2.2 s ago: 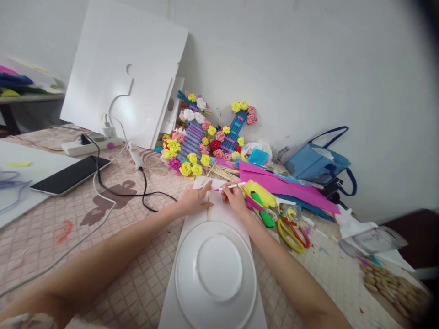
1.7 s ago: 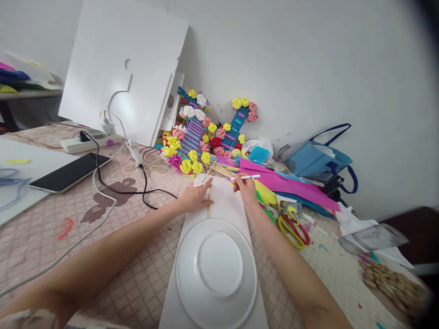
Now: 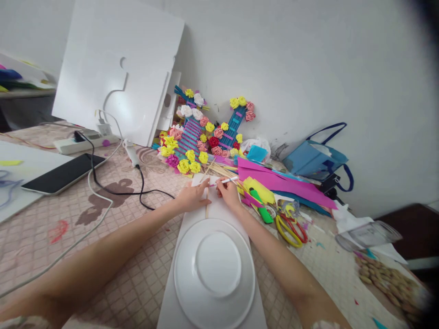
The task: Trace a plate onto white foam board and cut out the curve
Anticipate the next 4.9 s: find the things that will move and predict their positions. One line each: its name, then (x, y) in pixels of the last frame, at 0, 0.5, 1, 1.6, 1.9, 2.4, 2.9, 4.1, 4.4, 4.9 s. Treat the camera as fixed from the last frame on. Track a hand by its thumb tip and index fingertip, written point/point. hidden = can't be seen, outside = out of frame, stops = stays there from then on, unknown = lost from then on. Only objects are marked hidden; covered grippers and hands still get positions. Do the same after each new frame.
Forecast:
white pen with pink tip: (224, 181) (224, 182) (223, 181) (223, 180) (224, 181) (227, 183) (225, 182) (224, 182) (240, 187) (254, 191)
thin wooden stick: (206, 203) (206, 203) (206, 204) (206, 203) (206, 203) (207, 203) (206, 203) (206, 203) (207, 203) (216, 203)
left hand: (209, 202)/(210, 179) (208, 202)/(211, 180) (209, 202)/(209, 185) (209, 202)/(211, 188) (210, 202)/(211, 191) (208, 200)/(212, 191) (207, 200)/(210, 183) (207, 200)/(210, 184) (204, 195)/(211, 193) (212, 195)/(211, 200)
right hand: (217, 181)/(218, 184) (217, 181)/(217, 185) (216, 180)/(217, 184) (216, 181)/(217, 184) (217, 181)/(217, 184) (221, 182)/(222, 186) (217, 182)/(218, 185) (219, 182)/(218, 185) (233, 185)/(232, 188) (247, 187)/(246, 192)

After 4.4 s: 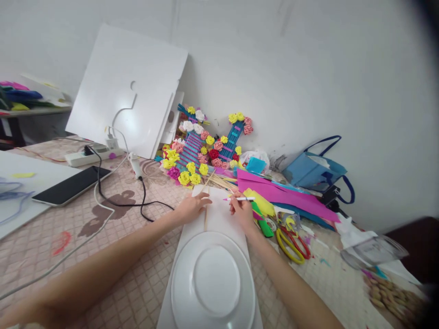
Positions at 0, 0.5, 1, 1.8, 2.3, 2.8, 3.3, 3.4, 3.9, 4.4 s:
white pen with pink tip: (239, 199) (253, 203) (279, 204) (262, 210) (246, 216) (223, 204) (208, 206) (208, 206) (206, 205) (202, 204)
thin wooden stick: (206, 215) (215, 215) (234, 192) (233, 188) hidden hidden hidden hidden hidden hidden
stack of pink, red and blue crepe paper: (283, 196) (283, 196) (283, 196) (283, 196) (283, 196) (283, 196) (281, 192) (282, 193) (287, 189) (284, 190)
left hand: (203, 207)/(211, 205) (212, 207)/(210, 212) (227, 191)/(230, 192) (234, 191)/(229, 186) (231, 205)/(227, 208) (230, 206)/(217, 212) (216, 207)/(203, 214) (216, 207)/(202, 214) (213, 205)/(201, 213) (207, 203)/(199, 212)
right hand: (232, 198)/(232, 200) (246, 200)/(245, 204) (273, 197)/(269, 197) (257, 202)/(253, 200) (240, 214)/(238, 202) (238, 206)/(238, 184) (271, 195)/(265, 181) (271, 193)/(266, 181) (279, 184)/(277, 179) (275, 191)/(272, 182)

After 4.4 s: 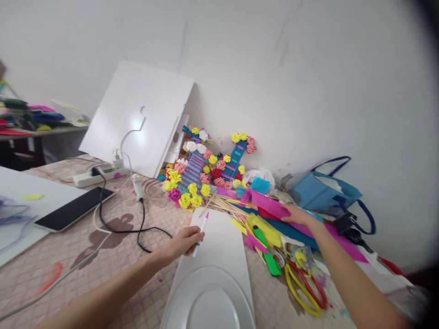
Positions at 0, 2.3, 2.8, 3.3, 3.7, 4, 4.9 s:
white pen with pink tip: (201, 234) (189, 232) stops
left hand: (206, 234)/(198, 243) (192, 235)/(187, 244) (192, 233)/(190, 243) (193, 232)/(193, 243) (193, 233)/(193, 243) stops

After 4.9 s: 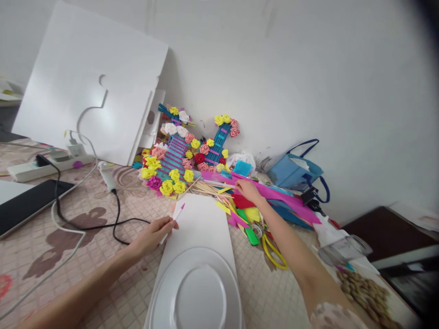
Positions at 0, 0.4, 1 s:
right hand: (238, 187)/(235, 188) (261, 202)/(260, 203) (279, 244)/(279, 243)

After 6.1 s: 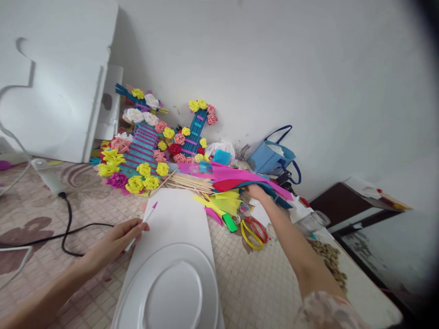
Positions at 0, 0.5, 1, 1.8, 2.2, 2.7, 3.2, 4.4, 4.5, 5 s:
white pen with pink tip: (142, 225) (143, 225) (133, 223) (151, 223) (197, 222) (197, 225) (200, 225) (199, 228) stops
small white foam strip: hidden (260, 197) (245, 194) (171, 213) (174, 225) (169, 224) (166, 227) (159, 231) stops
left hand: (148, 226)/(148, 231) (148, 228)/(149, 232) (142, 222)/(144, 228) (154, 217)/(155, 228) (153, 219)/(154, 225) (164, 214)/(163, 215) (170, 220)/(173, 211) (162, 228)/(167, 220) (162, 228)/(167, 220) (158, 228)/(166, 220)
right hand: (243, 190)/(242, 187) (269, 202)/(263, 194) (255, 200)/(257, 195) (165, 218)/(156, 210) (191, 218)/(187, 215) (190, 222)/(184, 219) (197, 224)/(188, 215) (194, 227)/(186, 221) stops

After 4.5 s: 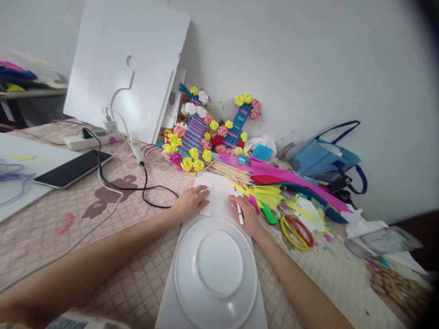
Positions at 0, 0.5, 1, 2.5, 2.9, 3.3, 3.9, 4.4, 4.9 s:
white pen with pink tip: (239, 207) (238, 208) (237, 209) (238, 188) (234, 180) stops
right hand: (234, 207)/(228, 200) (234, 207)/(227, 200) (234, 207)/(226, 201) (230, 186)/(227, 186) (226, 178)/(226, 179) stops

